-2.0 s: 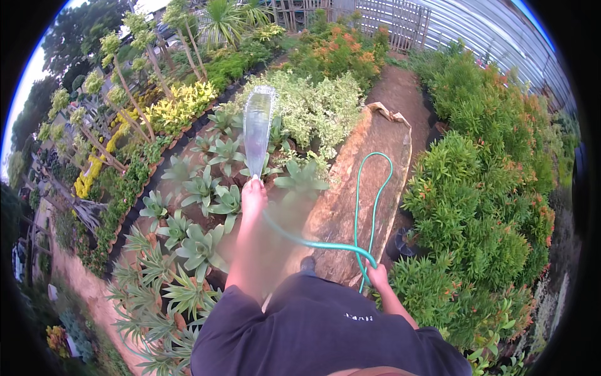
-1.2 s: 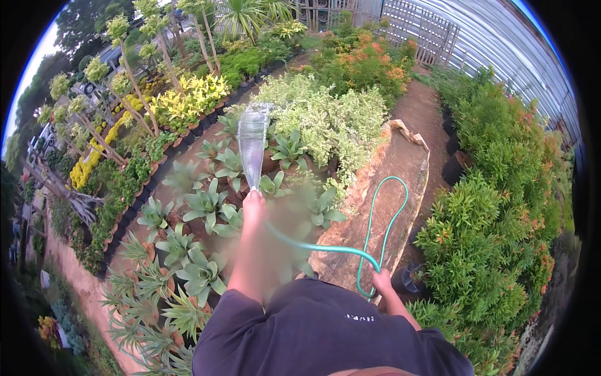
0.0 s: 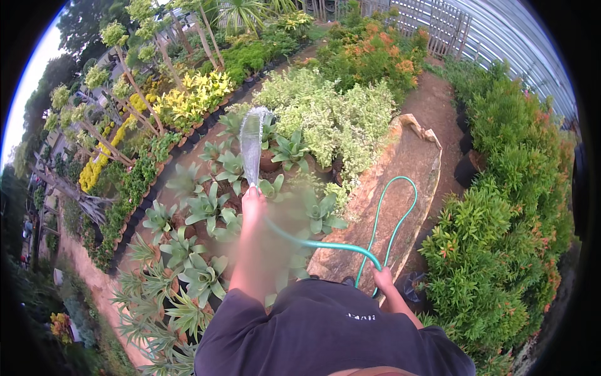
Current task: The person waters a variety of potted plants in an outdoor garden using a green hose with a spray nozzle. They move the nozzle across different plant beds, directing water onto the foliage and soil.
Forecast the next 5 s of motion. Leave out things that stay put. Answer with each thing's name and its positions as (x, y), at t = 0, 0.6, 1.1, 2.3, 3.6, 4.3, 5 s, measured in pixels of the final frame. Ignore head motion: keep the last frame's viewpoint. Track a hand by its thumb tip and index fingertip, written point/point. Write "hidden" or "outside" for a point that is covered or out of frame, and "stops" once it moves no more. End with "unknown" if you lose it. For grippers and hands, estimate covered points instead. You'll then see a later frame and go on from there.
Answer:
green garden hose: (316, 244) (326, 232) (323, 229) (324, 252) (319, 335) (308, 358) (287, 363)
left hand: (253, 185)/(259, 191) (271, 159)/(277, 166) (268, 151)/(275, 160) (298, 169)/(300, 178) (287, 272)/(288, 279) (277, 305)/(278, 311) (260, 307)/(262, 314)
right hand: (372, 264)/(376, 276) (375, 259)/(377, 273) (372, 259)/(374, 272) (369, 280)/(368, 293) (372, 339)/(369, 346) (361, 358)/(360, 360) (343, 365)/(343, 367)

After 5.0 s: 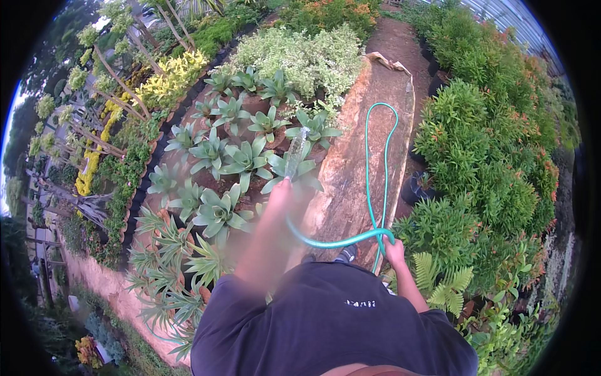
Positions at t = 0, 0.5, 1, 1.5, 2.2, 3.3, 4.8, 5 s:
green garden hose: (329, 245) (317, 250) (310, 259) (305, 261) (301, 261) (291, 252) (294, 250) (292, 243)
left hand: (287, 178)/(290, 186) (279, 178)/(282, 187) (270, 190)/(274, 199) (264, 193)/(268, 202) (257, 193)/(261, 203) (235, 191)/(240, 198) (237, 185)/(243, 193) (230, 177)/(236, 185)
right hand: (385, 237)/(385, 243) (374, 248)/(375, 257) (367, 258)/(368, 267) (364, 258)/(363, 268) (361, 258)/(362, 268) (356, 253)/(356, 258) (360, 254)/(362, 261) (358, 253)/(359, 262)

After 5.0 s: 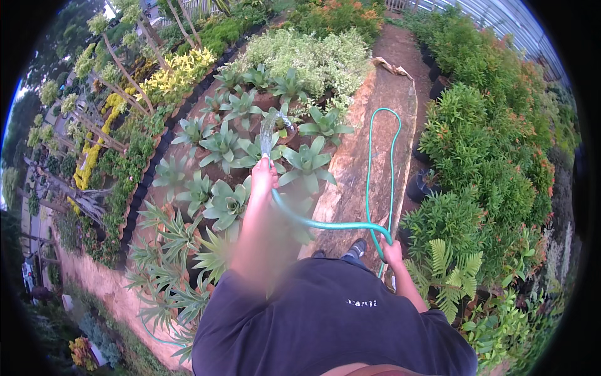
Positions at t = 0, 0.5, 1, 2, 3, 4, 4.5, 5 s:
green garden hose: (323, 226) (323, 217) (324, 213) (323, 218) (322, 214) (323, 214) (313, 212) (311, 213)
left hand: (266, 155)/(272, 164) (271, 136)/(277, 145) (272, 131)/(277, 139) (270, 140)/(275, 147) (269, 137)/(274, 143) (269, 136)/(275, 144) (244, 143)/(251, 149) (240, 143)/(248, 149)
right hand: (382, 237)/(383, 247) (379, 236)/(379, 247) (378, 234)/(378, 248) (378, 240)/(379, 252) (378, 235)/(378, 247) (378, 236)/(378, 248) (372, 233)/(374, 244) (371, 233)/(373, 243)

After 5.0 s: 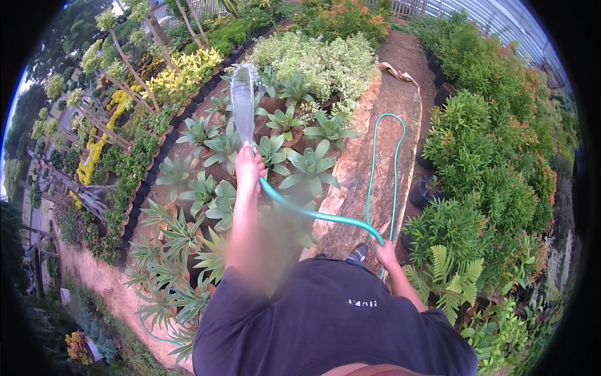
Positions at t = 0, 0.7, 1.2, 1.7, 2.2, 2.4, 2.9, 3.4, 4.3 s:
green garden hose: (316, 215) (315, 216) (316, 216) (312, 214) (308, 201) (312, 199) (315, 169) (321, 150) (311, 166)
left hand: (247, 144)/(255, 150) (249, 146)/(255, 152) (249, 146)/(256, 152) (237, 144)/(246, 150) (227, 134)/(237, 140) (233, 127)/(242, 132) (264, 104)/(273, 110) (272, 89)/(280, 94) (271, 114)/(280, 119)
right hand: (373, 237)/(375, 247) (374, 239)/(375, 246) (374, 240)/(375, 245) (370, 238)/(373, 247) (367, 222)/(371, 229) (365, 216)/(371, 220) (340, 197)/(342, 202) (347, 172)/(353, 183) (327, 182)/(329, 194)

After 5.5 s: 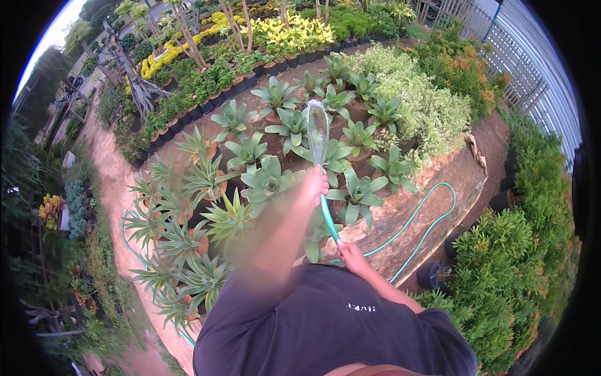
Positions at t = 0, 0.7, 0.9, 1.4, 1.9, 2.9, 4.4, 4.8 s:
green garden hose: (329, 221) (327, 220) (329, 218) (334, 216) (338, 212) (342, 208) (326, 264) (320, 301)
left hand: (318, 165)/(324, 171) (314, 160)/(320, 167) (315, 158)/(320, 165) (317, 155)/(323, 162) (318, 148)/(324, 155) (328, 143)/(333, 151) (346, 214)/(344, 224) (337, 252)/(335, 262)
right hand: (339, 242)/(341, 256) (338, 240)/(341, 255) (340, 238)/(342, 253) (346, 235)/(348, 250) (350, 231)/(350, 245) (355, 228)/(355, 242) (336, 283)/(337, 298) (333, 317)/(336, 326)

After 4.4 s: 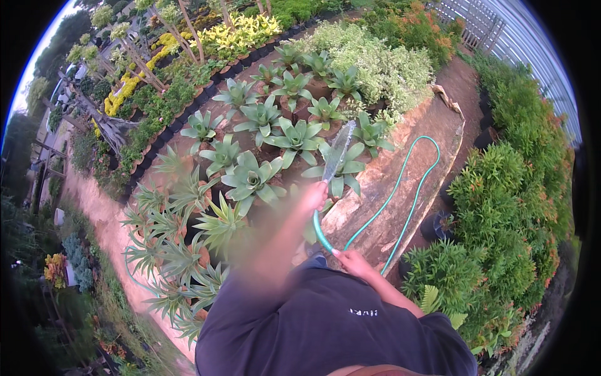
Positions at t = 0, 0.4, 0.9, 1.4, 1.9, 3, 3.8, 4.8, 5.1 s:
green garden hose: (319, 235) (324, 273) (332, 298) (308, 299) (273, 302) (258, 300) (260, 303) (261, 311) (264, 309)
left hand: (326, 181)/(326, 190) (326, 219)/(327, 229) (327, 248)/(330, 256) (305, 246)/(308, 256) (268, 253)/(270, 262) (237, 253)/(243, 260) (244, 258)/(248, 266) (269, 270)/(268, 278) (261, 264)/(263, 273)
right hand: (335, 251)/(342, 266) (342, 287)/(349, 296) (347, 311)/(353, 318) (324, 312)/(332, 320) (289, 313)/(302, 318) (274, 314)/(284, 323) (278, 319)/(291, 327) (274, 326)/(286, 334) (278, 324)/(288, 334)

